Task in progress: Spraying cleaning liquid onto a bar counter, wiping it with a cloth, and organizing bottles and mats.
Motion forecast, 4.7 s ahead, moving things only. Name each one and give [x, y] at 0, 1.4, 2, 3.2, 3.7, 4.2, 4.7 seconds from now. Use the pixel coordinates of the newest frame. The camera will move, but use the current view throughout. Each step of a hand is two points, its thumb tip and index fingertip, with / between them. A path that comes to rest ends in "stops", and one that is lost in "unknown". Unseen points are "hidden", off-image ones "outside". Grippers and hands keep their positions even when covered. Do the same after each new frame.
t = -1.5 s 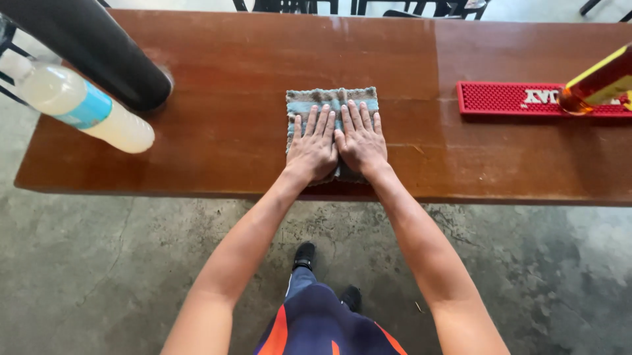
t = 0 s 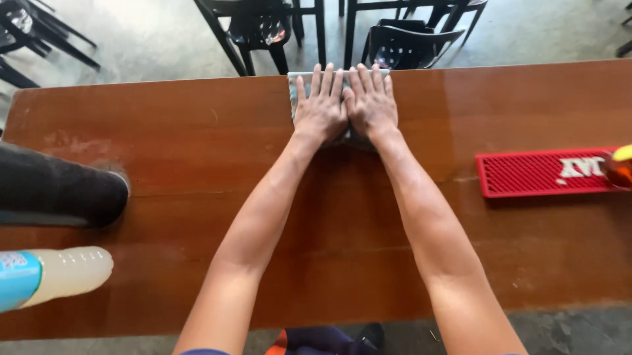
blue and grey striped cloth: [341, 106] [414, 130] [422, 106] [391, 256] [437, 278] [597, 255] outside
left hand: [347, 97]/[339, 70] [419, 127]/[424, 103] [429, 95]/[435, 71] [404, 275]/[396, 237] [453, 288]/[443, 252] [628, 280]/[618, 241] outside
right hand: [348, 90]/[355, 68] [414, 120]/[444, 99] [428, 90]/[456, 70] [401, 262]/[408, 225] [455, 282]/[453, 244] [611, 267]/[613, 232] outside

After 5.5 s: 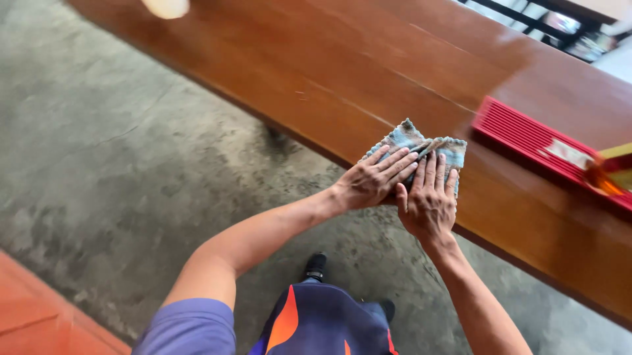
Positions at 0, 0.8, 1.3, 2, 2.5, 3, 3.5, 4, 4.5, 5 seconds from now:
blue and grey striped cloth: [415, 163] [264, 90] [180, 44] outside outside [174, 43] [324, 121] [381, 106] [418, 44] [420, 45]
left hand: [402, 194]/[414, 163] [259, 121]/[245, 85] [186, 73]/[156, 39] [104, 22]/outside [124, 42]/outside [195, 88]/[164, 36] [317, 142]/[323, 110] [381, 129]/[390, 74] [418, 37]/[433, 10] [421, 42]/[434, 16]
right hand: [400, 185]/[426, 159] [245, 133]/[254, 81] [178, 62]/[158, 33] [90, 7]/outside [108, 18]/outside [186, 66]/[176, 38] [308, 148]/[332, 111] [381, 108]/[404, 81] [422, 39]/[447, 18] [424, 46]/[445, 25]

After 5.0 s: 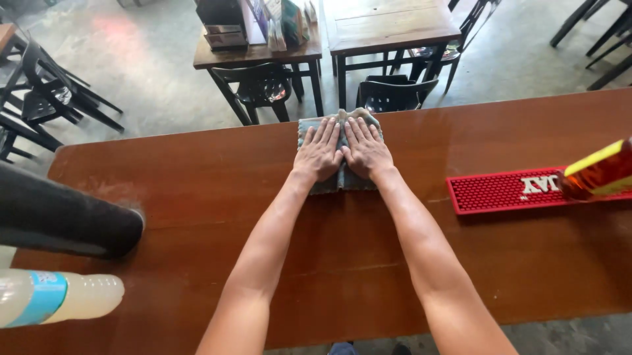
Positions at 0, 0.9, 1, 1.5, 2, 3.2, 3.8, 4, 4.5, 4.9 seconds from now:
blue and grey striped cloth: [341, 151] [339, 281] [342, 289] [343, 240] [332, 176] [287, 255] [231, 284] [207, 262] [159, 186] [151, 163]
left hand: [341, 152]/[336, 124] [340, 293]/[332, 254] [339, 300]/[332, 260] [340, 240]/[335, 205] [330, 172]/[328, 143] [280, 264]/[276, 230] [225, 290]/[215, 253] [201, 262]/[188, 231] [152, 179]/[128, 162] [145, 148]/[123, 134]
right hand: [345, 149]/[350, 123] [346, 284]/[348, 248] [344, 292]/[348, 254] [343, 235]/[348, 203] [332, 169]/[338, 142] [289, 257]/[296, 225] [231, 281]/[229, 246] [206, 255]/[203, 222] [156, 176]/[151, 152] [150, 144]/[154, 134]

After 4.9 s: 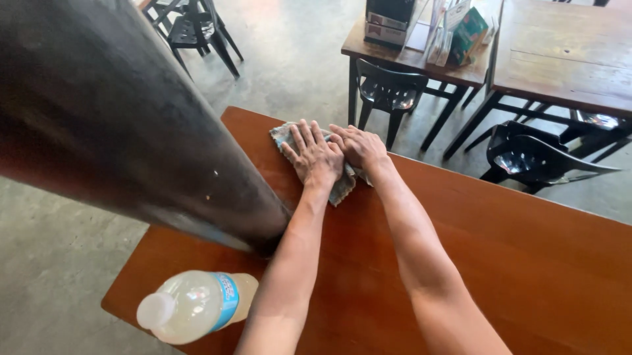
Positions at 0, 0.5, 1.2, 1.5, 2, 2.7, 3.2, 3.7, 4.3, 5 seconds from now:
blue and grey striped cloth: [324, 158] [352, 199] outside outside outside outside outside outside outside outside
left hand: [329, 143]/[310, 120] [359, 198]/[347, 168] outside/[442, 341] outside outside outside outside outside outside outside
right hand: [333, 140]/[332, 127] [362, 193]/[363, 167] outside/[463, 352] outside outside outside outside outside outside outside

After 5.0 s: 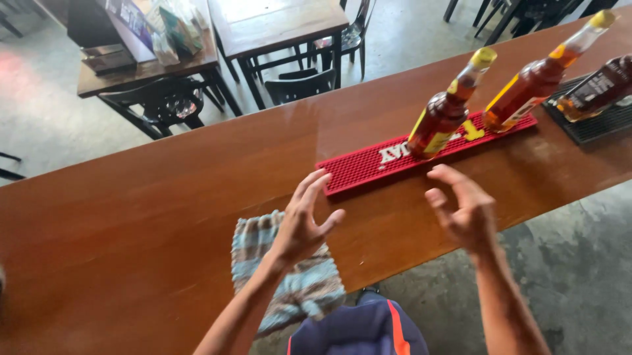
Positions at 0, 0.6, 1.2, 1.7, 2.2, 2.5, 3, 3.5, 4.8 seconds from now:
rum bottle with yellow label: [440, 120] [461, 105] [459, 116] [426, 133] [299, 175] [166, 208] [45, 219] [12, 219] outside
rum bottle with orange and white label: [525, 93] [538, 78] [535, 97] [505, 112] [346, 142] [218, 177] [109, 200] [90, 207] [43, 218]
left hand: [341, 214]/[327, 174] [516, 60]/[493, 54] [499, 47]/[487, 73] [456, 62]/[447, 86] [294, 105]/[296, 130] [137, 141]/[147, 161] outside outside outside
right hand: [430, 189]/[437, 172] [577, 36]/[580, 16] [559, 40]/[556, 48] [508, 57]/[507, 68] [316, 93]/[320, 103] [169, 129]/[183, 137] [25, 160]/[67, 157] [34, 156]/[73, 155] [26, 165]/[49, 163]

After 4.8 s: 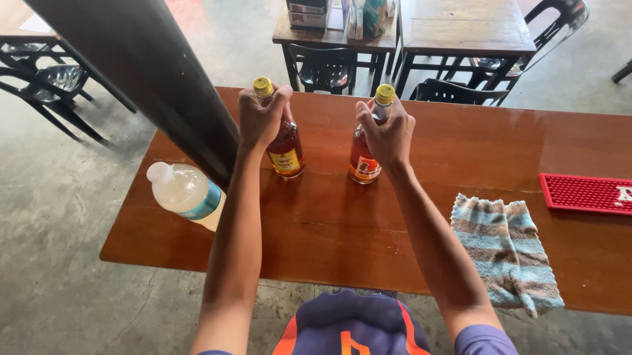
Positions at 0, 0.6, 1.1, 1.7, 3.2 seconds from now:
blue and grey striped cloth: [502, 252] [502, 252] [502, 252] [518, 268] [479, 255]
rum bottle with yellow label: [283, 144] [286, 147] [300, 163] stops
rum bottle with orange and white label: [367, 150] [369, 152] [403, 166] stops
left hand: [288, 88]/[287, 100] [292, 96]/[276, 85] [363, 186]/[347, 176] [543, 286]/[535, 228] [555, 227]/[551, 180]
right hand: [361, 104]/[369, 108] [363, 106]/[372, 107] [450, 171]/[472, 150] [567, 224]/[568, 208] [561, 211]/[580, 188]

